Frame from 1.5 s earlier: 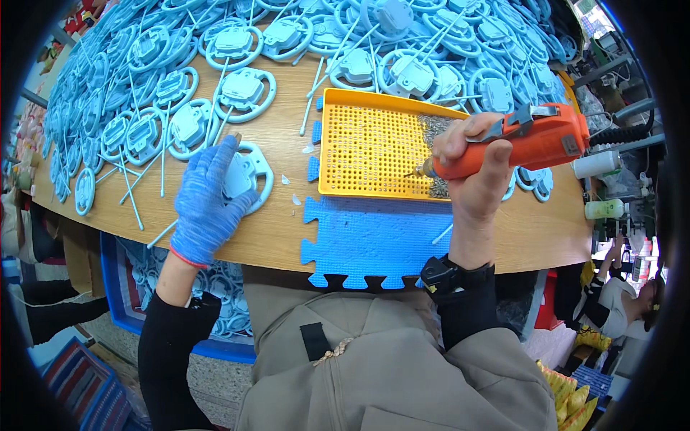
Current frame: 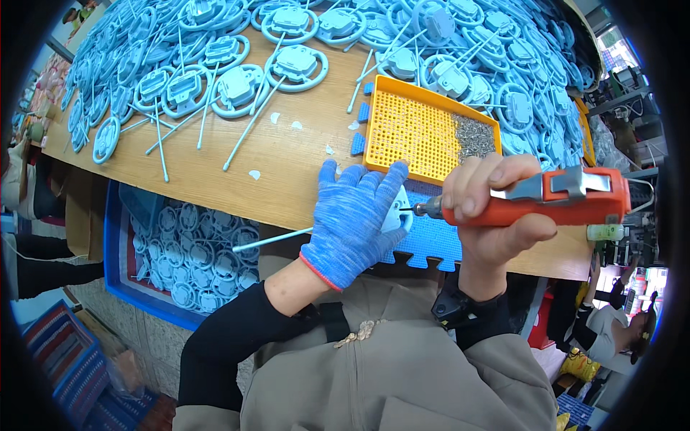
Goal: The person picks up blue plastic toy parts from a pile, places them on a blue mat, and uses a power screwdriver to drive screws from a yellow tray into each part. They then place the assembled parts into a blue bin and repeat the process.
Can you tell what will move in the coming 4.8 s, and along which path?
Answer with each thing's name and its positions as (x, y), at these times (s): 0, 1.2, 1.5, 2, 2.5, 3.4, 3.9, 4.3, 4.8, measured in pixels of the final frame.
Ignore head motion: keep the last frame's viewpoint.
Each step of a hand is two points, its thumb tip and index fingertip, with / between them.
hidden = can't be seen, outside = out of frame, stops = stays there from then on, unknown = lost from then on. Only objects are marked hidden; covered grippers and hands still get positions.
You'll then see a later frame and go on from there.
orange power screwdriver: (534, 200) (534, 210) (543, 221) (534, 205) (523, 187) (509, 172) (535, 163) (548, 130) (538, 126)
blue toy steering wheel: (289, 24) (289, 24) (289, 24) (289, 24) (289, 24) (289, 24) (289, 24) (292, 28) (337, 70)
left hand: (399, 224)/(399, 166) (399, 224)/(398, 194) (395, 224)/(396, 210) (399, 229)/(401, 184) (400, 225)/(398, 171) (397, 217)/(400, 178) (276, 192)/(264, 125) (310, 39)/(286, 9) (347, 109)/(349, 50)
right hand: (556, 242)/(490, 176) (561, 260)/(500, 186) (572, 280)/(514, 196) (560, 249)/(495, 180) (547, 219)/(482, 166) (493, 201)/(449, 161) (553, 189)/(498, 151) (561, 144)/(519, 117) (540, 130)/(505, 111)

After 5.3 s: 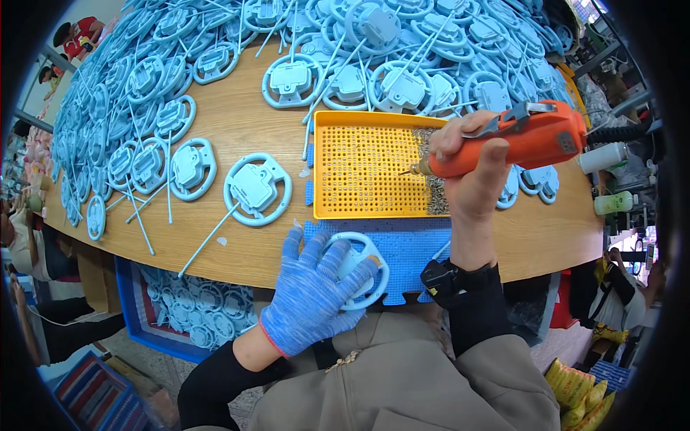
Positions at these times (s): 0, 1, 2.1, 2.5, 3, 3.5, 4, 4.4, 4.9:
orange power screwdriver: (509, 141) (518, 247) (488, 269) (504, 300) (497, 295) (479, 266) (471, 274) (504, 216) (515, 142)
blue toy steering wheel: (349, 270) (357, 264) (348, 258) (351, 268) (350, 267) (352, 265) (353, 264) (321, 300) hidden
left hand: (357, 309)/(376, 263) (376, 274)/(372, 224) (379, 276)/(376, 253) (378, 288)/(380, 274) (381, 283)/(375, 248) (381, 276)/(367, 222) (379, 273)/(371, 224) (333, 305)/(322, 258) (262, 203)/(240, 152)
right hand: (504, 147)/(466, 127) (548, 305)/(481, 220) (542, 335)/(463, 247) (549, 365)/(483, 285) (533, 361)/(458, 269) (489, 329)/(427, 232) (454, 322)/(423, 235) (547, 246)/(469, 197) (516, 148)/(476, 123)

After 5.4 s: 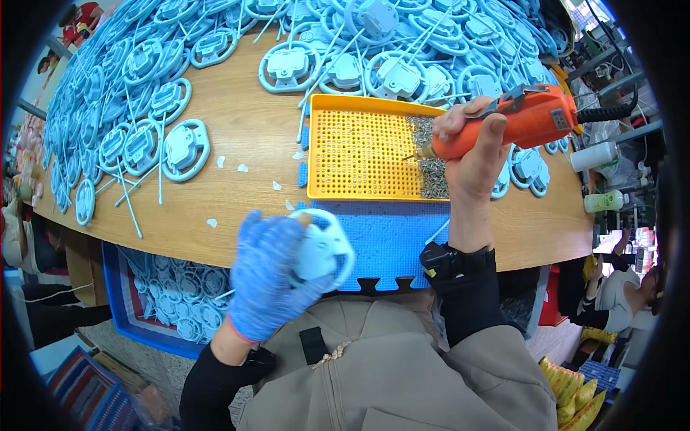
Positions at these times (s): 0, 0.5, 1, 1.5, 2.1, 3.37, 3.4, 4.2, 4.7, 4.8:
orange power screwdriver: (505, 123) (541, 144) (482, 236) (482, 189) (503, 128) (477, 231) (476, 233) (503, 186) (503, 182) (502, 192)
blue toy steering wheel: (316, 250) (347, 244) (347, 244) (322, 259) hidden hidden hidden hidden hidden hidden
blue toy steering wheel: (184, 149) (184, 149) (184, 149) (184, 149) (186, 148) (346, 247) (346, 247) (210, 297) hidden hidden
blue toy steering wheel: (168, 98) (168, 98) (168, 98) (168, 98) (168, 98) (168, 98) (168, 98) (168, 98) (236, 146) (239, 147)
left hand: (322, 265)/(301, 208) (363, 261)/(357, 201) (371, 254)/(360, 200) (336, 275)/(326, 222) (189, 167)/(185, 119) (370, 258)/(357, 203) (370, 258)/(357, 203) (228, 306)/(199, 261) (250, 174)/(238, 127) (251, 166)/(243, 121)
right hand: (501, 120)/(470, 108) (562, 153)/(506, 111) (461, 286)/(426, 209) (514, 223)/(441, 177) (500, 128)/(470, 110) (476, 282)/(419, 205) (466, 283)/(415, 206) (534, 219)/(466, 166) (521, 214)/(460, 162) (520, 220)/(464, 170)

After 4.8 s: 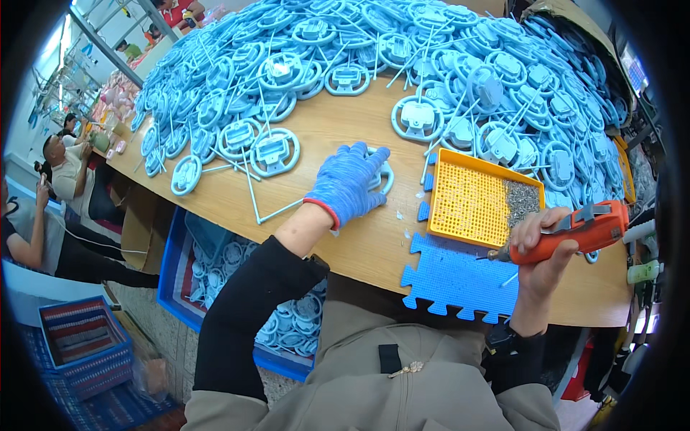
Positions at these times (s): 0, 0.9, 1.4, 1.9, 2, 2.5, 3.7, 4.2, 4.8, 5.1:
orange power screwdriver: (566, 234) (571, 244) (566, 240) (551, 261) (550, 264) (542, 264) (549, 265) (532, 255) (517, 231) (575, 263)
blue toy steering wheel: (363, 172) (402, 137) (380, 252) (383, 256) (382, 256) (378, 256) (399, 252) (414, 261) (412, 254) (341, 290)
left hand: (379, 191)/(379, 152) (412, 148)/(417, 119) (401, 258)/(385, 215) (434, 282)/(437, 268) (431, 289)/(433, 278) (386, 271)/(395, 230) (412, 264)/(395, 211) (433, 269)/(434, 223) (433, 265)/(438, 223) (363, 282)/(364, 250)
right hand: (575, 250)/(545, 220) (572, 264)/(547, 233) (584, 267)/(539, 226) (579, 293)/(526, 242) (585, 302)/(532, 249) (575, 306)/(521, 247) (577, 309)/(527, 246) (524, 288)/(495, 232) (469, 263)/(461, 227) (563, 284)/(538, 253)

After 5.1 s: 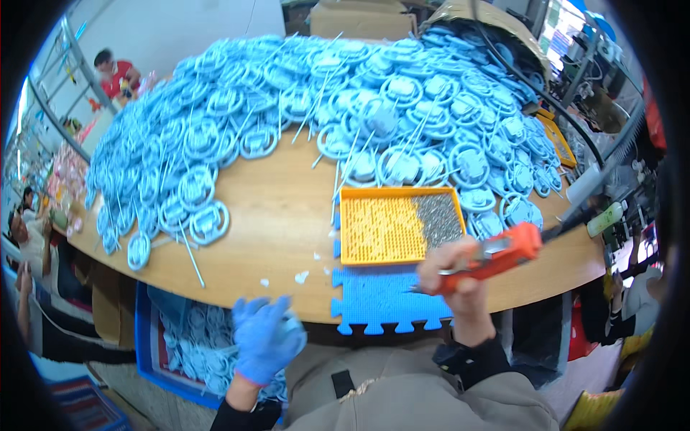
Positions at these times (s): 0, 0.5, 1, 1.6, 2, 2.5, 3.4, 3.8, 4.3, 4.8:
orange power screwdriver: (482, 259) (536, 246) (551, 222) (542, 215) (535, 181) (536, 180) (537, 202) (498, 187) (426, 134) (451, 156)
yellow screw tray: (401, 225) (401, 225) (401, 225) (401, 225) (378, 242) (384, 228) stops
blue foam mat: (390, 298) (390, 298) (390, 298) (390, 298) (404, 306) (400, 297) (400, 297) (400, 297) (396, 299) (392, 301)
blue toy steering wheel: hidden hidden hidden hidden hidden hidden (362, 149) (289, 300) (274, 291) (274, 291)
left hand: (296, 321)/(287, 294) (434, 154)/(435, 112) (384, 147)/(392, 120) (328, 167)/(333, 143) (359, 308)/(333, 258) (370, 220)/(376, 181) (336, 141)/(347, 123) (310, 289)/(301, 262) (354, 313)/(371, 292) (338, 320)/(359, 296)
right hand: (468, 283)/(441, 260) (532, 264)/(510, 242) (552, 233)/(532, 219) (540, 226)/(517, 208) (526, 182)/(515, 176) (532, 181)/(515, 172) (548, 206)/(520, 189) (502, 185)/(473, 173) (402, 129)/(408, 131) (431, 152)/(426, 146)

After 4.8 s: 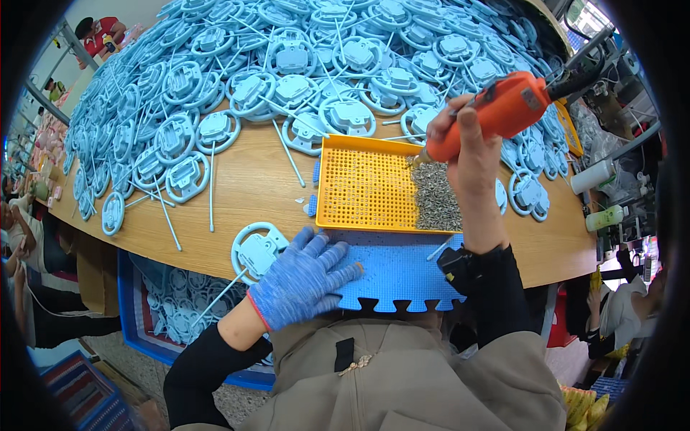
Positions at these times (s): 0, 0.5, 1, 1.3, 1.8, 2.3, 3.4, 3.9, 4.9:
orange power screwdriver: (487, 119) (486, 150) (490, 159) (497, 175) (531, 221) (529, 210) (487, 162) (501, 168) (484, 158)
blue foam mat: (394, 273) (377, 276) stops
left hand: (334, 293)/(360, 267) (284, 357)/(300, 247) unknown
right hand: (468, 109)/(457, 102) (474, 157)/(455, 135) (492, 168)/(457, 145) (501, 187)/(461, 157) (534, 237)/(496, 193) (539, 224)/(498, 185) (536, 186)/(502, 152) (492, 167)/(468, 147) (481, 161)/(457, 144)

